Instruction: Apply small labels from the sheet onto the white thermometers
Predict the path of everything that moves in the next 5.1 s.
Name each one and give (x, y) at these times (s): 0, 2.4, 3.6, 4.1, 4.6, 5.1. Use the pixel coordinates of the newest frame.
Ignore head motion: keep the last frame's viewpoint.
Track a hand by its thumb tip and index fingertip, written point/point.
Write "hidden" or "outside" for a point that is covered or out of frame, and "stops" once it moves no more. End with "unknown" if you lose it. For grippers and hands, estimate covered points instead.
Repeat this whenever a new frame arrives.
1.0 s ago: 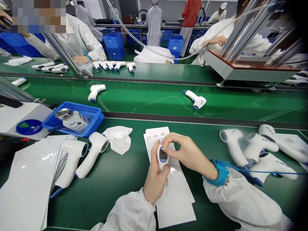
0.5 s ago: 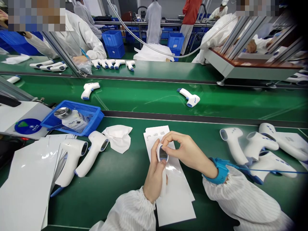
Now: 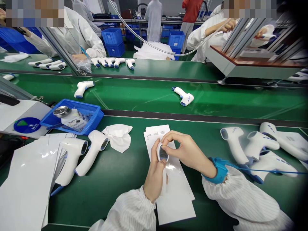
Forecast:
white and blue thermometer: (163, 160) (167, 101) stops
white and blue thermometer: (183, 96) hidden (161, 182) (161, 181) stops
blank white backing sheet: (172, 187) (18, 201) (12, 205) stops
left hand: (163, 156)/(158, 139) (14, 177)/(0, 176) (169, 166)/(153, 148) (168, 167)/(156, 148) (169, 168)/(156, 148) (169, 170)/(157, 148)

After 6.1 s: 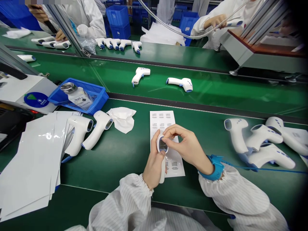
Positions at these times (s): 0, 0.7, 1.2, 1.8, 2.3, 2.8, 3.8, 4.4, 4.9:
white and blue thermometer: (162, 153) (162, 153) (165, 157) hidden hidden hidden (168, 50) stops
white and blue thermometer: (180, 83) (180, 83) (180, 83) (180, 83) (180, 83) (180, 83) hidden (227, 129) (220, 131)
white and blue thermometer: hidden (256, 90) (256, 90) (256, 90) (256, 90) (256, 90) (256, 90) (256, 90) (191, 74)
left hand: (163, 147)/(157, 130) (163, 146)/(159, 131) (163, 145)/(159, 132) (161, 138)/(159, 130) (159, 139)/(155, 130) (168, 155)/(154, 126) unknown
right hand: (164, 138)/(166, 141) (162, 142)/(163, 137) (165, 138)/(161, 135) (166, 138)/(169, 144) (169, 132)/(174, 131) (159, 141)/(160, 131) unknown

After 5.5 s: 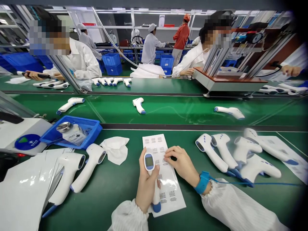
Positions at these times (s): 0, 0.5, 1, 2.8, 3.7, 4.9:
white and blue thermometer: (152, 176) (148, 173) (126, 171) outside (155, 167) (155, 170)
left hand: (160, 163)/(145, 150) (159, 161)/(148, 148) (153, 165)/(137, 147) (102, 198)/(85, 183) (162, 172)/(153, 150) (157, 167)/(153, 151)
right hand: (166, 158)/(165, 160) (169, 169)/(169, 173) (169, 195)/(173, 198) (163, 221)/(165, 221) (159, 158)/(160, 160) (158, 157)/(160, 159)

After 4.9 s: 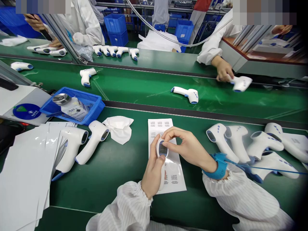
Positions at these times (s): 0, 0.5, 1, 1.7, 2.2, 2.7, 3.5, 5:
white and blue thermometer: (162, 157) (161, 157) (160, 157) (154, 150) (160, 165) (154, 150) (127, 86) (127, 86)
white and blue thermometer: (186, 94) (186, 94) (186, 94) (186, 94) (186, 94) (186, 94) (133, 82) hidden
left hand: (162, 152)/(158, 135) (162, 152)/(159, 135) (160, 144)/(162, 137) (156, 146)/(156, 135) (170, 163)/(158, 135) (170, 162)/(150, 129) (137, 134)/(135, 126) outside
right hand: (165, 142)/(167, 145) (164, 142)/(166, 144) (161, 142)/(165, 139) (163, 151)/(168, 148) (160, 155)/(162, 140) (153, 160)/(152, 138) (138, 91)/(144, 85) unknown

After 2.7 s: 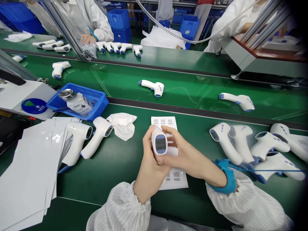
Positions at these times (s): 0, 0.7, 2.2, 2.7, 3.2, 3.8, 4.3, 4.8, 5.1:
white and blue thermometer: (159, 146) (134, 82) stops
white and blue thermometer: (153, 87) (137, 82) hidden hidden (210, 147) stops
white and blue thermometer: (239, 101) (239, 101) hidden outside (44, 213) (152, 160) (163, 160) stops
left hand: (174, 159)/(154, 126) (142, 130)/(139, 123) outside outside (103, 174)/(85, 153) (161, 151)/(150, 134) (172, 157)/(160, 137) stops
right hand: (157, 157)/(156, 135) (142, 88)/(148, 82) unknown

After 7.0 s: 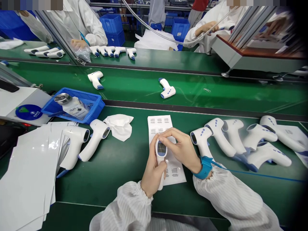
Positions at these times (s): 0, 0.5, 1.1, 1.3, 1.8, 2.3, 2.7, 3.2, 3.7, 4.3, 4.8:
white and blue thermometer: (161, 156) (172, 88) (166, 76) stops
white and blue thermometer: (167, 89) (167, 89) (125, 88) (118, 138) (152, 156) stops
left hand: (167, 158)/(155, 134) (156, 142)/(152, 130) (126, 141)/(115, 129) (135, 143)/(115, 121) (159, 146)/(146, 128) unknown
right hand: (163, 136)/(164, 140) (172, 102)/(177, 98) (140, 99)/(138, 90) (143, 128)/(133, 118) (165, 139)/(162, 140) (165, 151)/(167, 153) (159, 138)/(159, 139) (157, 133)/(157, 135) (157, 134)/(156, 135) (156, 132)/(156, 134) (154, 131)/(153, 132)

